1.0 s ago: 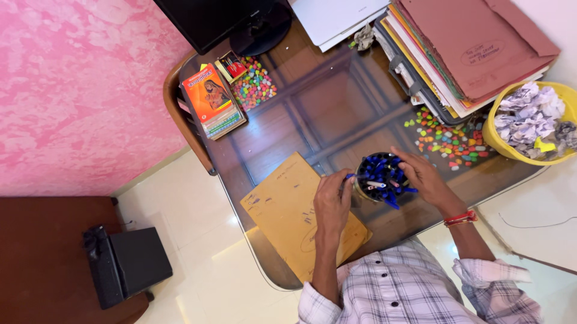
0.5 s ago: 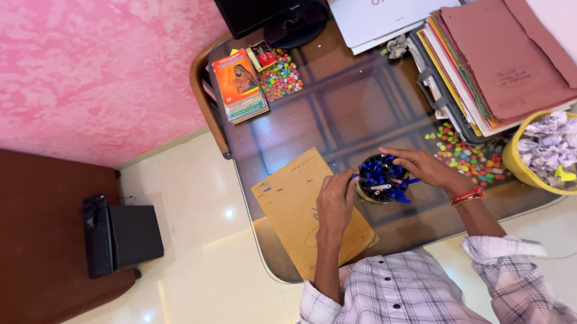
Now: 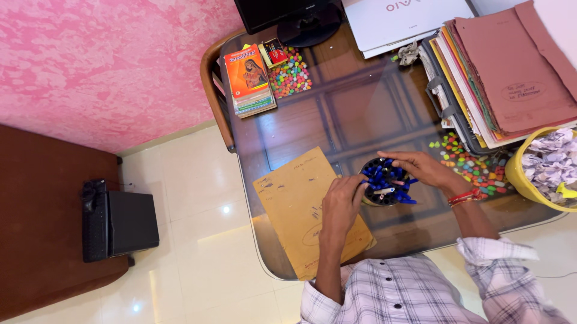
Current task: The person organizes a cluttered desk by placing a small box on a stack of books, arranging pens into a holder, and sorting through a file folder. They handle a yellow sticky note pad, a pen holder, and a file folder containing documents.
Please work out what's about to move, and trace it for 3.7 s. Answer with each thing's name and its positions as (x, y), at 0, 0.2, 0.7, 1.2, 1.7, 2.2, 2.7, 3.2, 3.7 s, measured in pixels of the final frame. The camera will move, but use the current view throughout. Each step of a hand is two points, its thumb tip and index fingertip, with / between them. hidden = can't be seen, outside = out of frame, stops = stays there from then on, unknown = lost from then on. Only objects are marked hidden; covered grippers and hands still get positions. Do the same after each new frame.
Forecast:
round pen holder full of pens: (382, 182) (381, 185) (380, 189) (379, 192) (375, 193) (379, 192) (378, 192) (374, 192) (378, 187)
blue-capped pen: (366, 181) (369, 184) (369, 190) (365, 184) (351, 183) (370, 186) (357, 178) hidden hidden
left hand: (367, 185)/(364, 178) (369, 189)/(370, 180) (368, 196)/(367, 186) (357, 189)/(359, 174) (343, 184)/(341, 174) (366, 191)/(366, 179) (352, 177)/(352, 164) (355, 178)/(356, 166) (358, 175)/(360, 163)
right hand: (394, 165)/(381, 154) (391, 167)/(379, 156) (404, 167)/(404, 162) (394, 183)/(391, 168) (393, 183)/(390, 168) (390, 194)/(390, 174) (405, 193)/(412, 175) (385, 199)/(385, 187) (377, 212)/(370, 189)

